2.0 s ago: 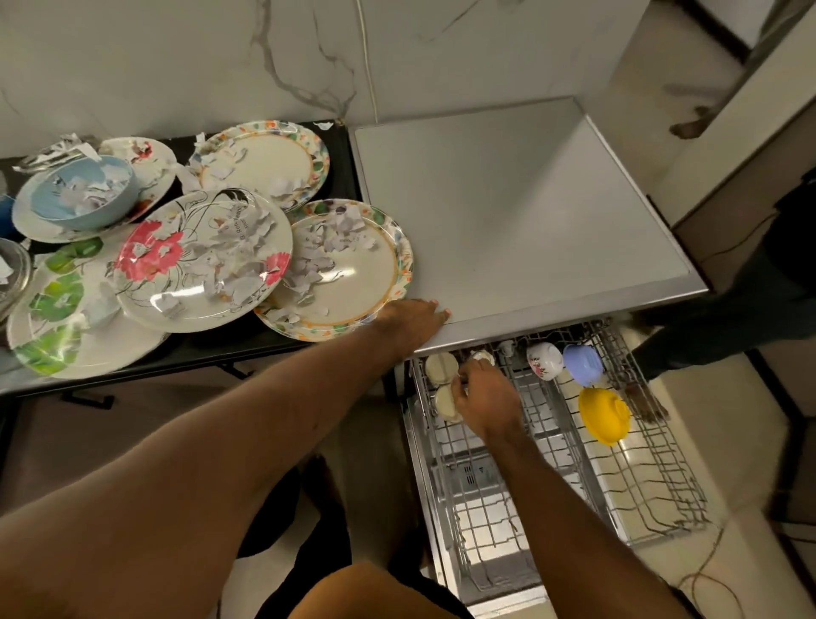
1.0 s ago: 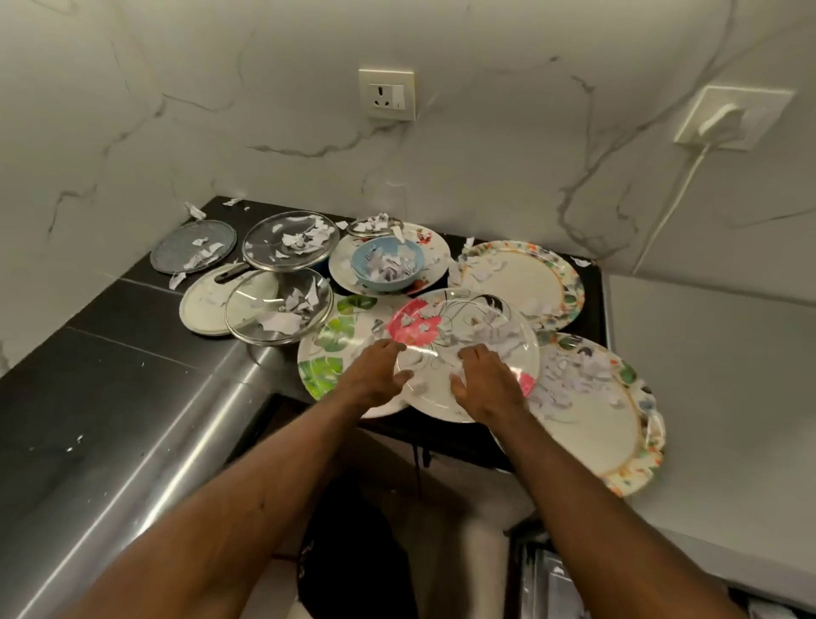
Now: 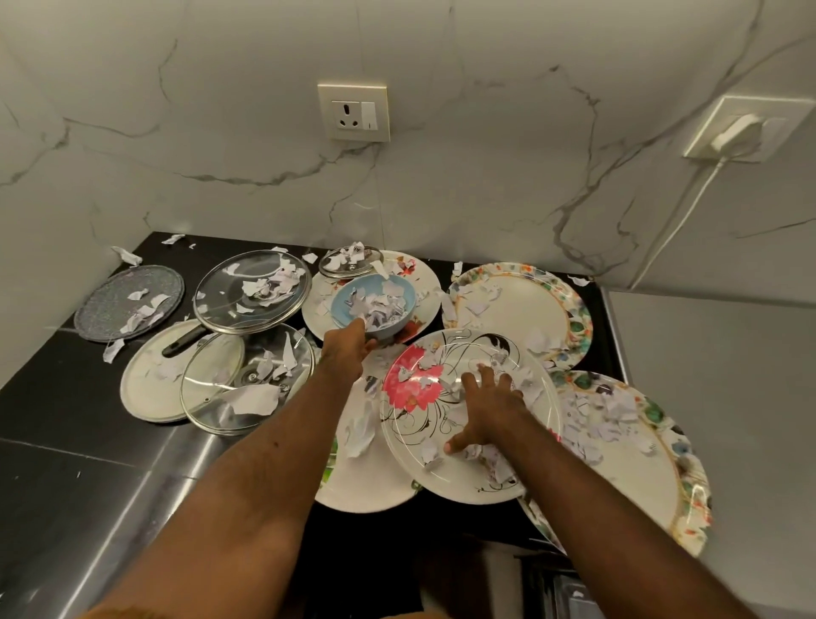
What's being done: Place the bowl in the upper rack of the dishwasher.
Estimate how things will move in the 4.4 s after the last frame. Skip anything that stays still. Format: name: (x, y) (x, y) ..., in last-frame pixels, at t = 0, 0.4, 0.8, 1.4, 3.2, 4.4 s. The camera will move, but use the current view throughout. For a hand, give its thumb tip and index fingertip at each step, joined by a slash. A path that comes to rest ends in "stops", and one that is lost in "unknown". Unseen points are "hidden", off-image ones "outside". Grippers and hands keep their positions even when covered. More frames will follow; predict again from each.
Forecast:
light blue bowl: (374, 306) (388, 308) (435, 376) (448, 366) (624, 460) outside
pile of white paper scraps: (376, 306) (388, 314) (433, 382) (446, 406) (476, 393) (476, 393)
left hand: (366, 324)/(358, 330) (368, 347)/(374, 332) (409, 358)/(425, 372) (416, 350)/(420, 337) (632, 422)/(619, 416) outside
right hand: (447, 449)/(468, 371) (447, 398)/(466, 361) (444, 354)/(455, 342) (435, 411)/(434, 389) (748, 495)/(619, 447) outside

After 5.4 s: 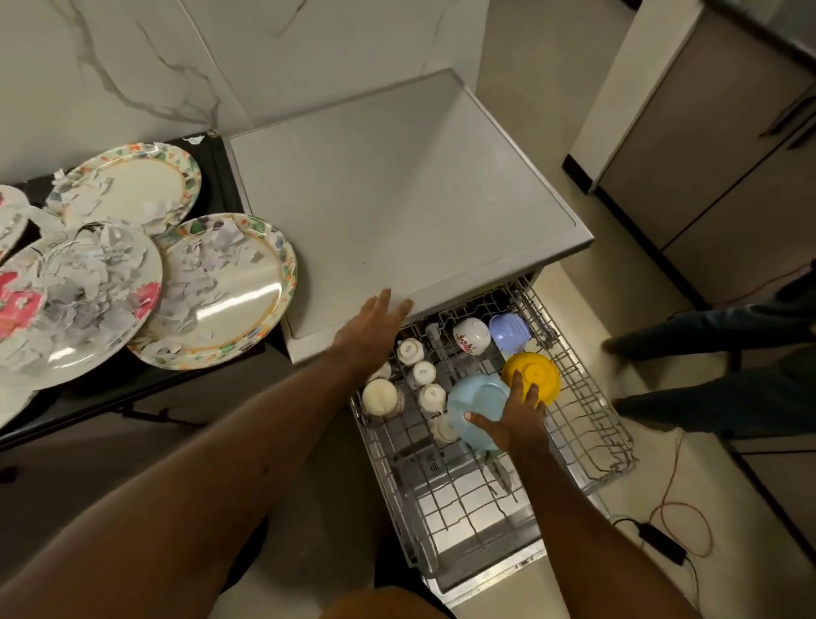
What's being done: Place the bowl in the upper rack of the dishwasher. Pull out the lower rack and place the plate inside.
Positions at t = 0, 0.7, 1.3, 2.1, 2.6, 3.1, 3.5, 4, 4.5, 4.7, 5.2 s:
upper dishwasher rack: (491, 428) (491, 428) (491, 428) (477, 413) (448, 352) (432, 321) stops
lower dishwasher rack: hidden hidden hidden hidden hidden hidden (442, 346) (429, 346) (432, 355) (440, 372) (449, 394)
left hand: (375, 340)/(407, 295) (425, 538)/(414, 467) (484, 559)/(462, 501) (489, 549)/(490, 529) (449, 446)/(447, 438) (413, 369)/(414, 362) (393, 340)/(396, 334) (425, 381)/(424, 370) (437, 409)/(431, 375) (458, 433)/(453, 411) (478, 476)/(470, 455)
right hand: (465, 415)/(519, 372) (482, 518)/(518, 456) (576, 531)/(570, 468) (580, 500)/(567, 495) (539, 414)/(528, 402) (499, 341)/(486, 328) (476, 313)/(459, 296) (454, 362)/(439, 332) (450, 376)/(453, 376) (471, 406)/(469, 405) (498, 447)/(492, 445)

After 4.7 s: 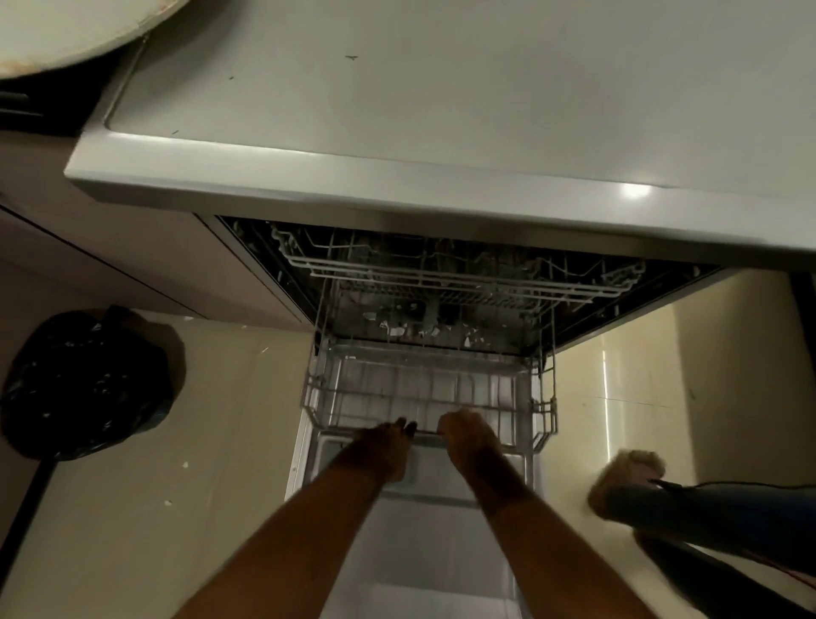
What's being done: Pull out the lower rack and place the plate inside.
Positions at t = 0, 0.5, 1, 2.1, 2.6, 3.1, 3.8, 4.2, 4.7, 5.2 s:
lower dishwasher rack: (433, 364) (430, 394) (429, 403) (355, 383) stops
left hand: (405, 460)/(419, 425) (396, 536)/(406, 498) (362, 598)/(405, 524) (363, 582)/(377, 488) outside unknown
right hand: (448, 433)/(447, 429) (449, 515)/(444, 504) (444, 557)/(443, 533) (362, 583)/(404, 478) unknown

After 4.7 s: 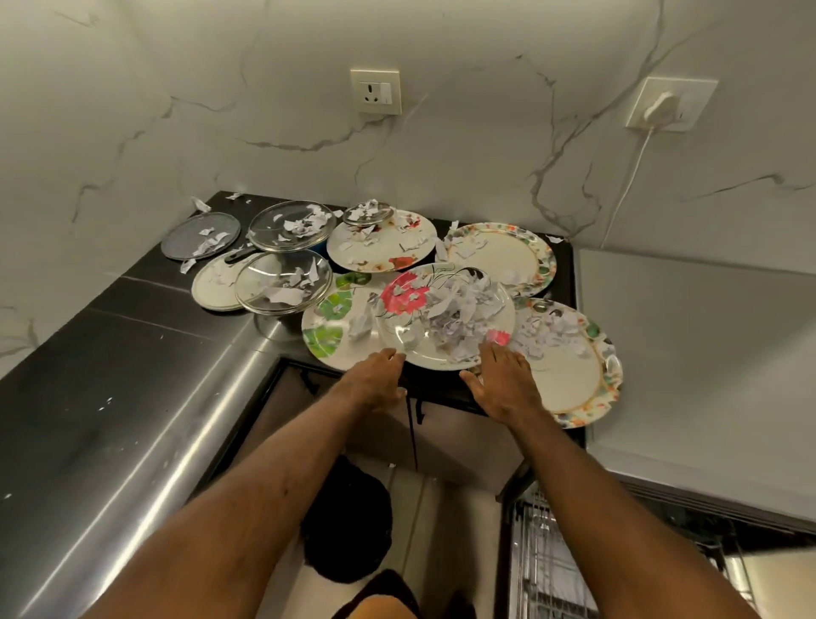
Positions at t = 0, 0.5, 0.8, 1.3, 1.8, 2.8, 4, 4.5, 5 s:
white plate with pink flowers: (446, 315) (446, 315) (444, 319) (445, 322) (446, 309) (389, 272) (399, 272) (482, 304) (606, 401)
pile of white paper scraps: (462, 313) (462, 313) (462, 313) (462, 313) (458, 286) (492, 292) (504, 313) stops
left hand: (406, 391)/(404, 351) (394, 321)/(376, 309) (388, 318)/(380, 322) (386, 320)/(391, 323) (381, 278)/(397, 284) (331, 237)/(351, 249) (334, 246)/(353, 250) (431, 259)/(450, 270) (566, 320)/(577, 337)
right hand: (465, 371)/(483, 347) (461, 331)/(481, 311) (453, 333)/(474, 312) (445, 330)/(465, 294) (395, 318)/(400, 276) (449, 279)/(461, 262) (458, 270)/(478, 264) (561, 324)/(561, 324) (721, 449)/(700, 450)

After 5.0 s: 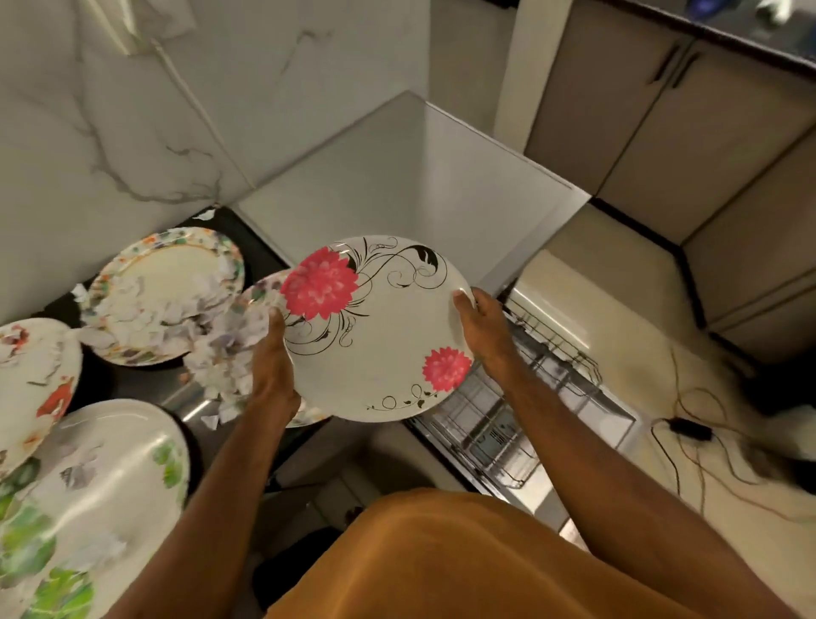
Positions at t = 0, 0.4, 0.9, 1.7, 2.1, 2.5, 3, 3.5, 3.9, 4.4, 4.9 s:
white plate with pink flowers: (377, 328) (496, 317) (586, 336) (588, 338) (581, 344) (584, 342) (578, 348) (569, 350) (575, 345) stops
left hand: (282, 311)/(307, 312) (447, 285)/(444, 278) (556, 284)/(564, 276) (542, 306)/(546, 305) (539, 311)/(540, 311) (543, 309)/(546, 307) (537, 314)/(540, 315) (530, 322)/(533, 316) (537, 329)/(543, 309) (556, 332)/(569, 307) (567, 326)/(574, 290)
right hand: (459, 293)/(451, 301) (583, 323)/(570, 325) (639, 391)/(643, 384) (635, 370)/(627, 366) (627, 372)/(621, 368) (627, 371)/(624, 366) (620, 377)/(617, 373) (612, 384)/(606, 380) (613, 383)/(617, 372) (606, 352)/(619, 341) (593, 318)/(608, 300)

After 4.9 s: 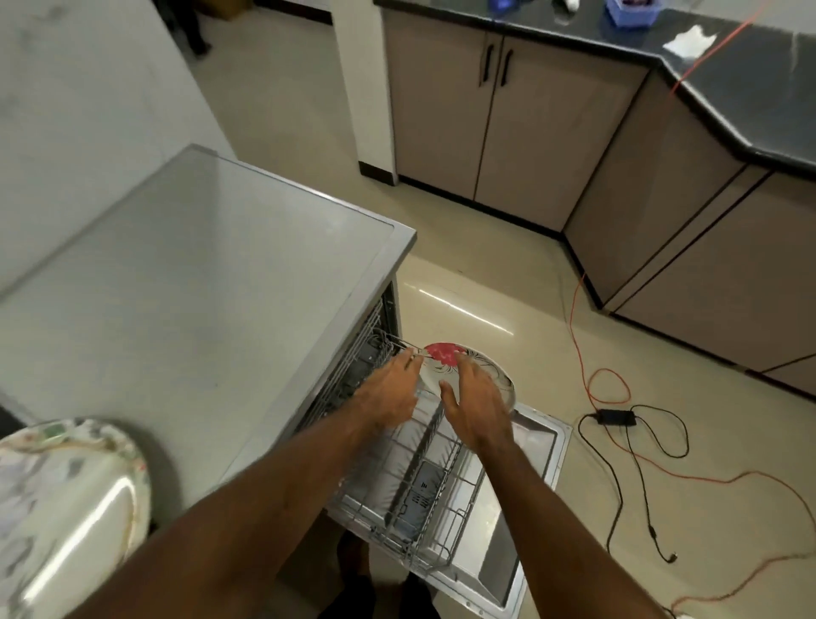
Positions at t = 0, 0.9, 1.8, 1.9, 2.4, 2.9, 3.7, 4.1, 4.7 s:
plate with colorful patterned rim: (57, 517) (57, 517) (33, 551) (4, 564) outside outside outside outside outside
left hand: (416, 393)/(417, 345) outside outside outside outside unknown
right hand: (438, 380)/(454, 350) (95, 488)/(119, 464) (82, 450)/(95, 442) (67, 448)/(79, 440) outside outside outside outside outside

